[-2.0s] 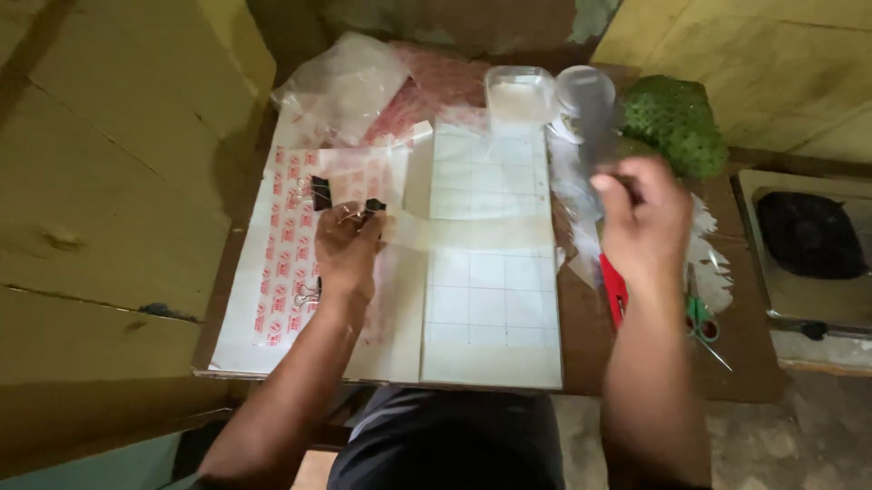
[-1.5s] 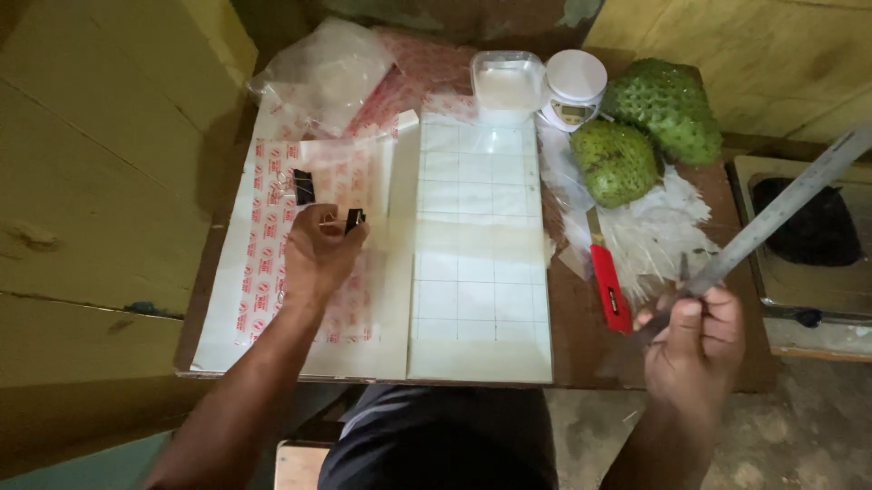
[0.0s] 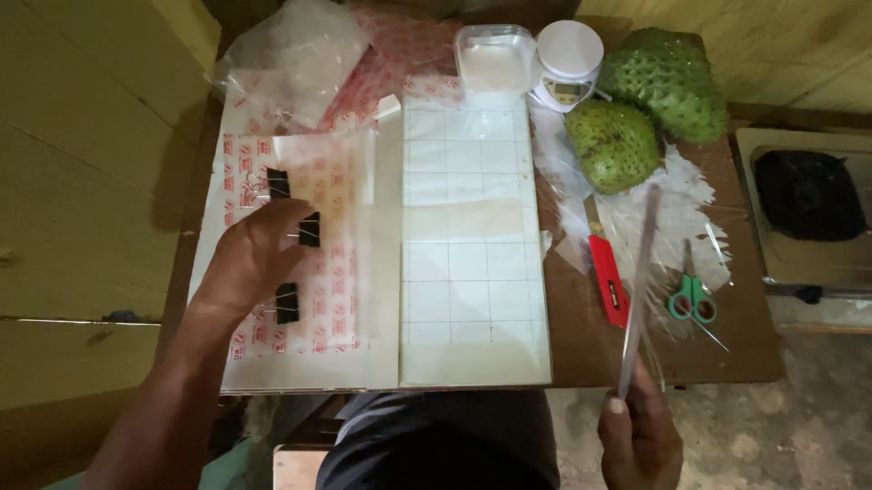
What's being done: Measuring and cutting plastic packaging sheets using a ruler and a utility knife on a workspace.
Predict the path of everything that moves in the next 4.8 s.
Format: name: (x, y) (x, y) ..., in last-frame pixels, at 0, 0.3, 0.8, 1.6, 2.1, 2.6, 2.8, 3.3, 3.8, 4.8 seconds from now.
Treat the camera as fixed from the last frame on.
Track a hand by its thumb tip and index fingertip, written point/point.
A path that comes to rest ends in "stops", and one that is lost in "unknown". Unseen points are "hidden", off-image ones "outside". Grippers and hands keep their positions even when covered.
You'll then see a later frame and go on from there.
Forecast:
metal ruler: (639, 293) (622, 284) (615, 278) (605, 278) (603, 279) (601, 279) (600, 279) (599, 280) (576, 267) (506, 248)
left hand: (296, 248)/(309, 208) (293, 243)/(314, 204) (302, 243)/(314, 203) (292, 246)/(314, 206) (293, 246)/(313, 207) (295, 247)/(309, 204) (298, 247)/(311, 202) (296, 246)/(309, 204) (294, 242)/(289, 182) (450, 231)/(461, 221)
right hand: (616, 401)/(632, 353) (605, 390)/(624, 347) (597, 378)/(616, 340) (588, 374)/(606, 334) (588, 376)/(606, 334) (586, 375)/(605, 333) (587, 373)/(608, 334) (585, 375)/(605, 334) (564, 371)/(600, 321) (490, 348)/(505, 296)

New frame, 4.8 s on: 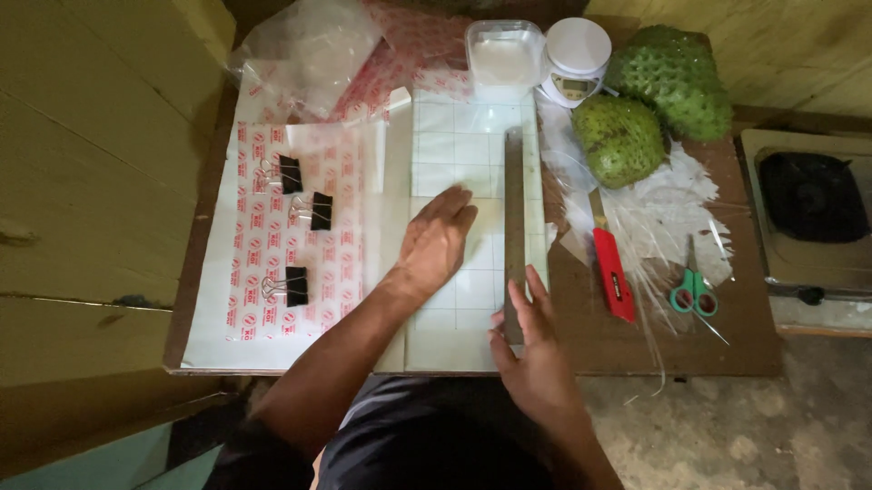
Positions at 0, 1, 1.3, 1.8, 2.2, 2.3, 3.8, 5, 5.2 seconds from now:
metal ruler: (514, 237) (484, 231) stops
right hand: (496, 334)/(511, 283) (466, 330)/(489, 300) (465, 327)/(485, 294) (475, 325)/(484, 294) stops

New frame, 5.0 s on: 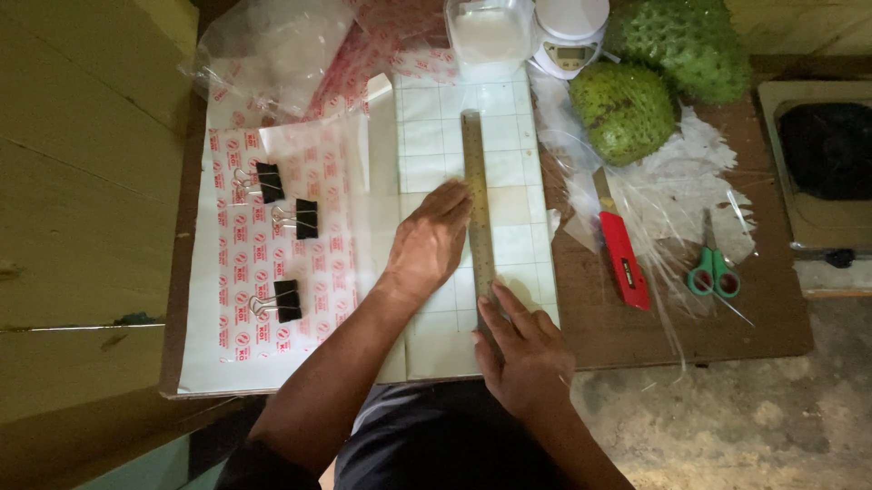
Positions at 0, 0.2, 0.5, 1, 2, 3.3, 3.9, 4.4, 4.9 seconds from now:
left hand: (464, 215)/(477, 199) (462, 213)/(473, 207) (464, 211)/(473, 207) (466, 213)/(477, 201) (484, 250)/(467, 222) (490, 260)/(472, 204) (487, 261)/(472, 202) (402, 234)/(395, 195) (397, 230)/(386, 191)
right hand: (476, 331)/(482, 302) (478, 328)/(483, 301) (478, 328)/(482, 299) (478, 330)/(483, 301) (478, 334)/(481, 300) (545, 241)/(531, 198) stops

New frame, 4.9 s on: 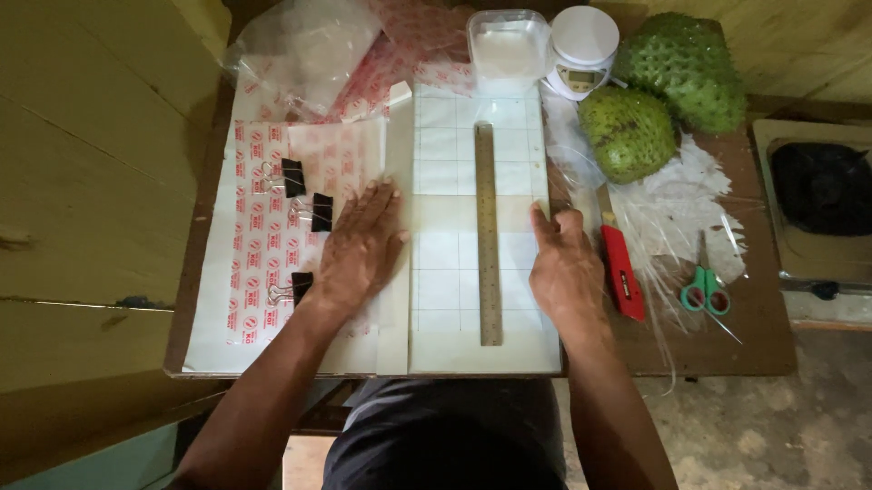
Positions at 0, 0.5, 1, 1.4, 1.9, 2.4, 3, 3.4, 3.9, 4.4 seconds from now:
left hand: (407, 230)/(400, 192) (358, 189)/(360, 149) (329, 225)/(331, 212) (390, 234)/(391, 193) (495, 244)/(487, 189) (497, 250)/(489, 203) stops

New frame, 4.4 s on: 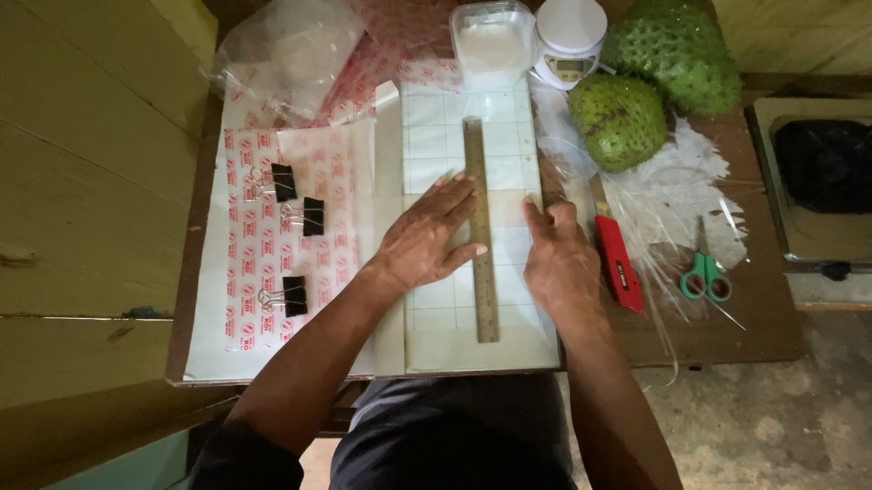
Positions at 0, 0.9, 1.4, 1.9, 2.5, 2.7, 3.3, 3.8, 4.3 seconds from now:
red utility knife: (614, 250) (614, 250) (609, 243) (569, 232) (506, 238) (500, 240) (496, 255) (501, 287) (500, 232)
right hand: (540, 240)/(529, 203) (541, 241)/(527, 203) (593, 252)/(620, 217) (566, 253)/(577, 213) (508, 258)/(503, 219) (503, 261)/(501, 220) (499, 282)/(495, 237) (504, 323)/(504, 275) (502, 255)/(504, 215)

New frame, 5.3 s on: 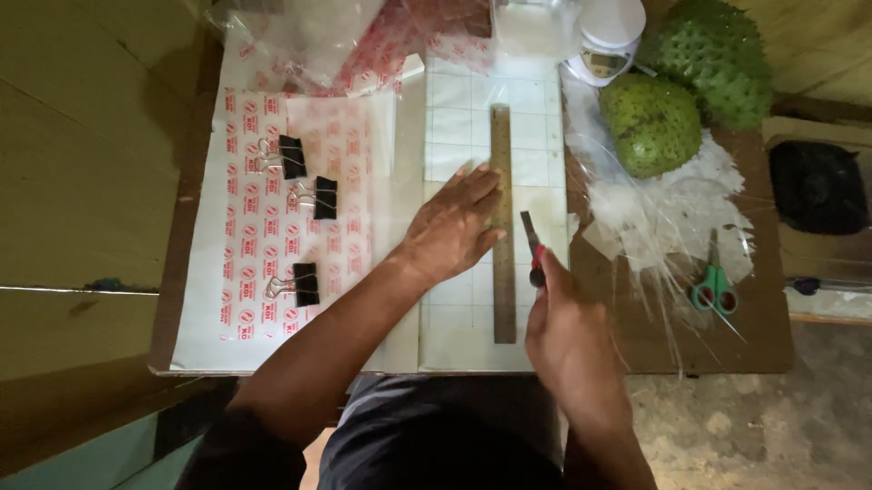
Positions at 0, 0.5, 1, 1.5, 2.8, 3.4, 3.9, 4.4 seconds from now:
red utility knife: (541, 268) (522, 228) (543, 290) (621, 226) (616, 241) (616, 241) hidden hidden
small translucent plastic piece: hidden hidden (531, 203) (531, 203) (541, 195) (516, 193) outside (534, 37)
right hand: (542, 297)/(540, 249) (525, 258)/(526, 209) (544, 324)/(543, 274) (602, 243)/(607, 200) (558, 185)/(552, 171) (513, 201)/(515, 176) (567, 8)/outside (532, 67)/(541, 52)

